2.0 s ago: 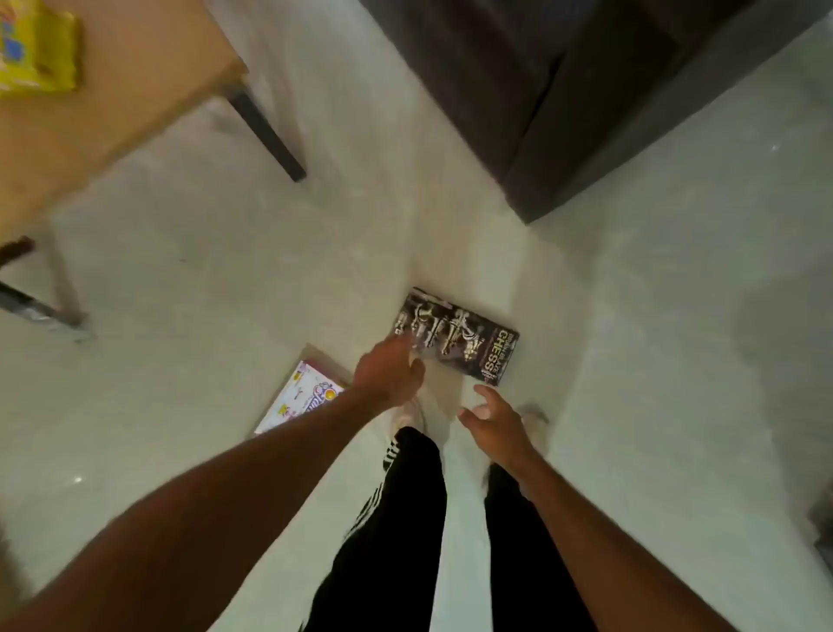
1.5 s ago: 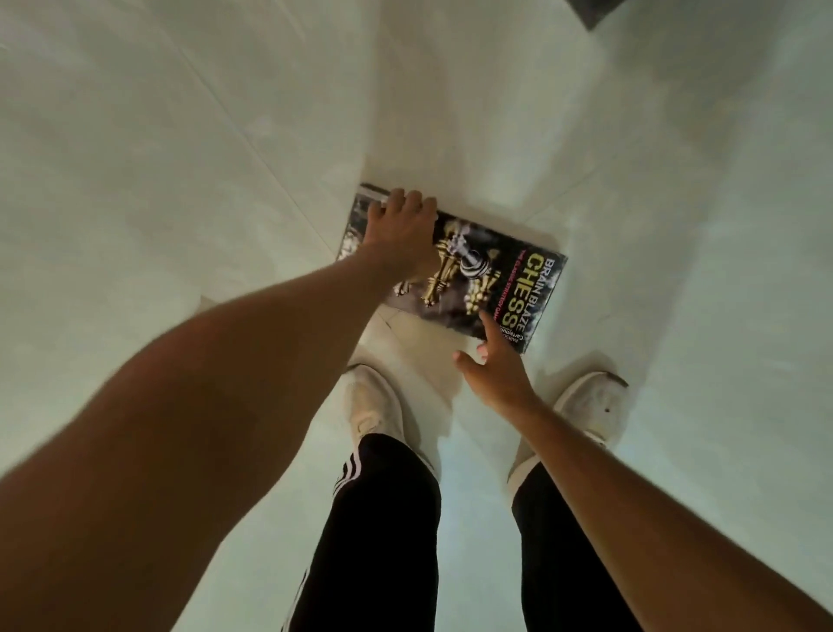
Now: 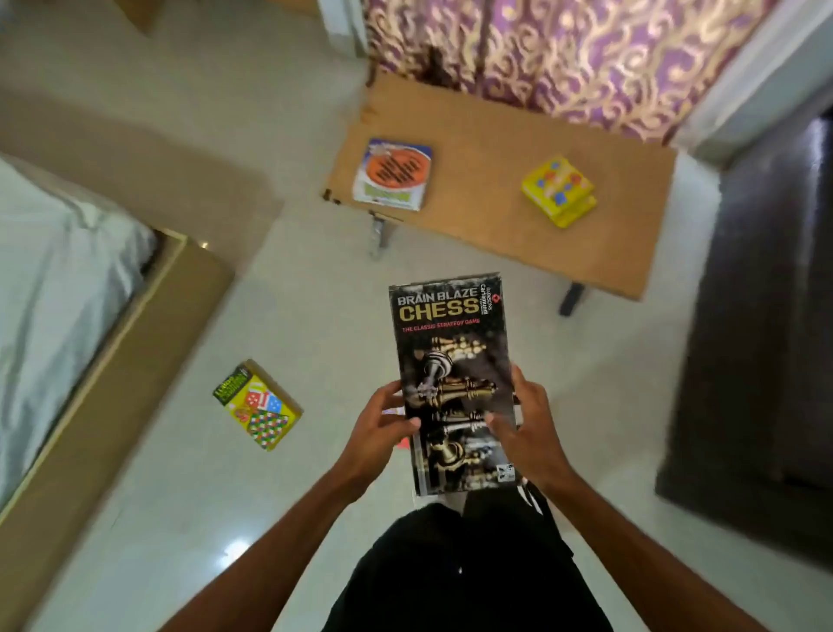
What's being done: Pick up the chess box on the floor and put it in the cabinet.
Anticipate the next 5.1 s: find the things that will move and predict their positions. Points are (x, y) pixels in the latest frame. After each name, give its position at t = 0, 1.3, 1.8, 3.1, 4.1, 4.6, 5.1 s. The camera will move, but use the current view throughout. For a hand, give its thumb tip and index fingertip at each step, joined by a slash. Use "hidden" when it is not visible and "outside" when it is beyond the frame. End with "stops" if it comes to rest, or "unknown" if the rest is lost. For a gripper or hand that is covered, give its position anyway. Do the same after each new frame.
black chess box: (454, 384) outside outside outside outside outside outside
left hand: (416, 423)/(412, 388) outside outside outside outside outside outside
right hand: (490, 415)/(508, 363) outside outside outside outside outside outside

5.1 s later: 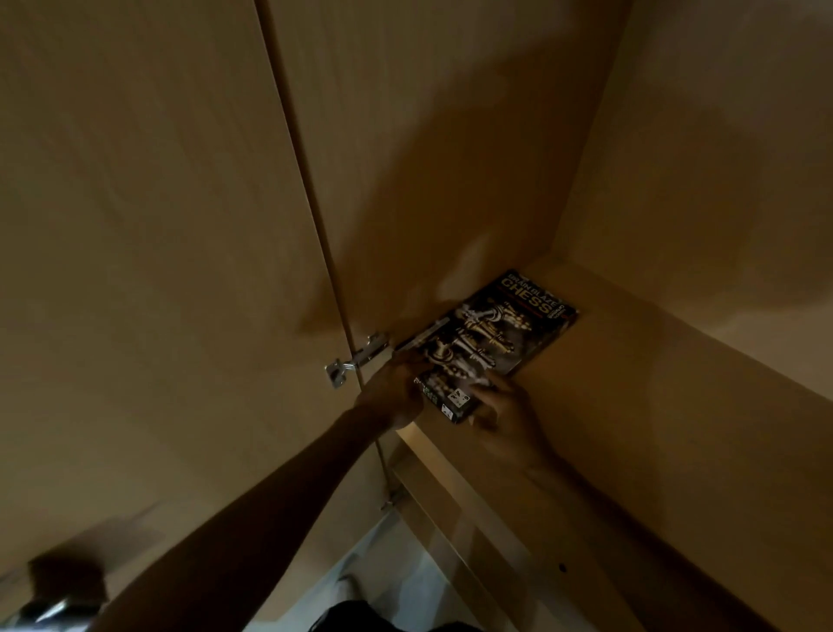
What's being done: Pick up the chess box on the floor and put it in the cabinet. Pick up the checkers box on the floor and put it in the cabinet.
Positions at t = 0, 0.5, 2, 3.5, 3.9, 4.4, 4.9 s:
left hand: (414, 385)/(438, 359) (303, 538)/(309, 523) unknown
right hand: (474, 420)/(462, 386) (383, 501)/(372, 482) unknown

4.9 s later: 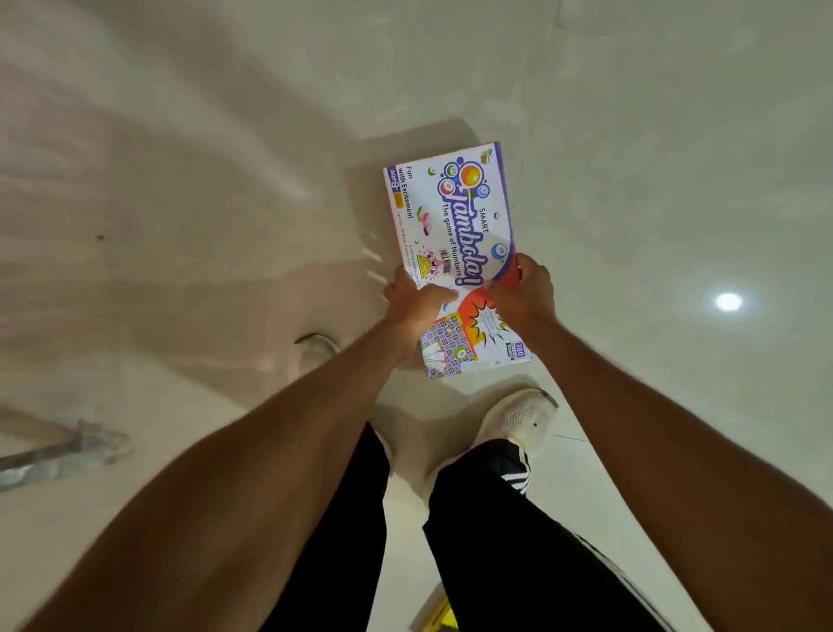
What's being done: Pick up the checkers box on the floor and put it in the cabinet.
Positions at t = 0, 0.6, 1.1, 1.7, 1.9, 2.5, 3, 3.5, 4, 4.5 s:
white Tambola game box: (458, 261) hidden hidden hidden hidden outside outside outside outside outside

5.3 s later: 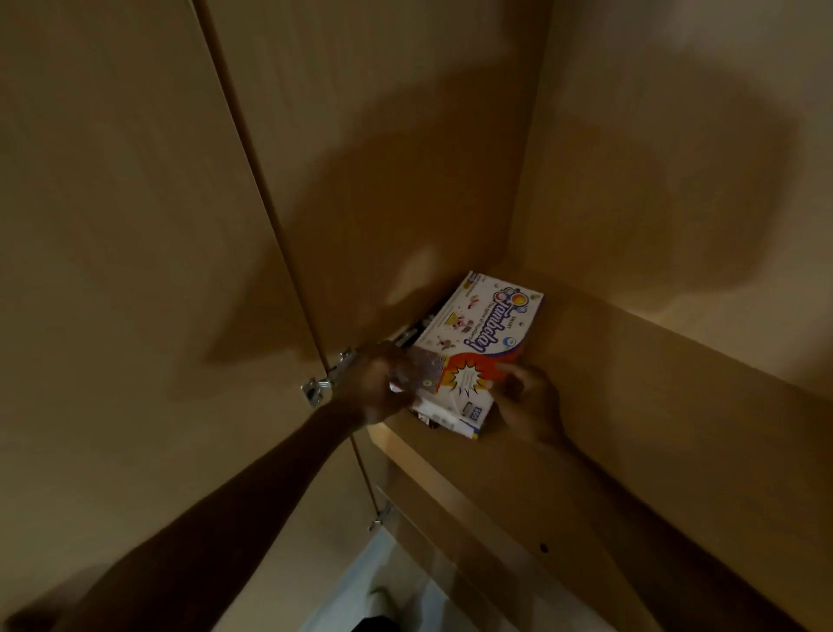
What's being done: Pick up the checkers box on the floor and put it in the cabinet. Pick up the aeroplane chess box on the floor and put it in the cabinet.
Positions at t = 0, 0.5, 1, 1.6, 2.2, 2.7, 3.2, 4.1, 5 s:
white Tambola game box: (471, 347) (457, 330) (444, 324) (444, 324) hidden hidden hidden hidden hidden
left hand: (414, 402)/(420, 379) (373, 402)/(396, 360) (367, 459)/(370, 439) outside unknown
right hand: (488, 383)/(494, 366) (437, 413)/(441, 390) (430, 446)/(426, 426) outside unknown

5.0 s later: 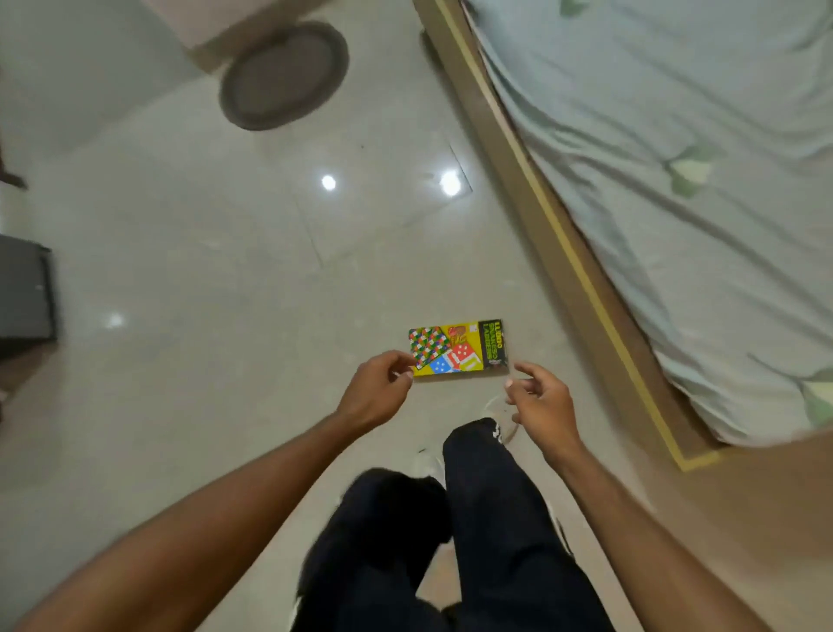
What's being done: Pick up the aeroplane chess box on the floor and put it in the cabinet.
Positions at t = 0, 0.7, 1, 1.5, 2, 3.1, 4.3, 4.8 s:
yellow Ludo Snakes and Ladders box: (457, 348) (463, 347) (463, 345) (504, 377) outside hidden hidden hidden
left hand: (409, 377)/(415, 366) (442, 342)/(448, 326) (448, 340)/(454, 330) (474, 364)/(493, 346) outside/(774, 600) unknown
right hand: (507, 386)/(510, 367) (452, 366)/(464, 359) (449, 361)/(468, 356) (482, 406)/(518, 396) outside unknown

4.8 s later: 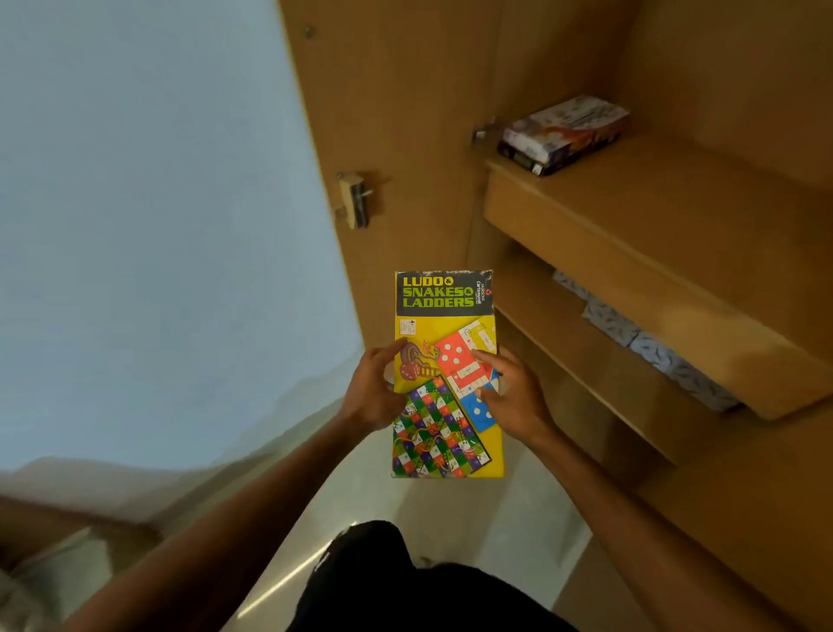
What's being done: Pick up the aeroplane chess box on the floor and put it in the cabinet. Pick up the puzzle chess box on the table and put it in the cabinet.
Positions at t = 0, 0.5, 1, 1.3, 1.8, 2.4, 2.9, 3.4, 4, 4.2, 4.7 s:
yellow Ludo Snakes and Ladders box: (446, 373) (527, 202) (569, 115) (579, 104) (584, 87) (589, 75) (573, 91) hidden hidden hidden hidden
left hand: (420, 393)/(404, 341) (502, 225)/(508, 191) (558, 137)/(558, 116) (550, 137)/(551, 118) (521, 133)/(533, 116) (519, 152)/(516, 133) (447, 266)/(437, 253) (331, 474)/(309, 463) outside outside unknown
right hand: (478, 391)/(473, 355) (550, 231)/(551, 206) (589, 142)/(592, 128) (587, 134)/(590, 123) (552, 146)/(551, 133) (555, 139)/(548, 140) (481, 244)/(471, 238) (354, 410)/(335, 407) outside outside unknown

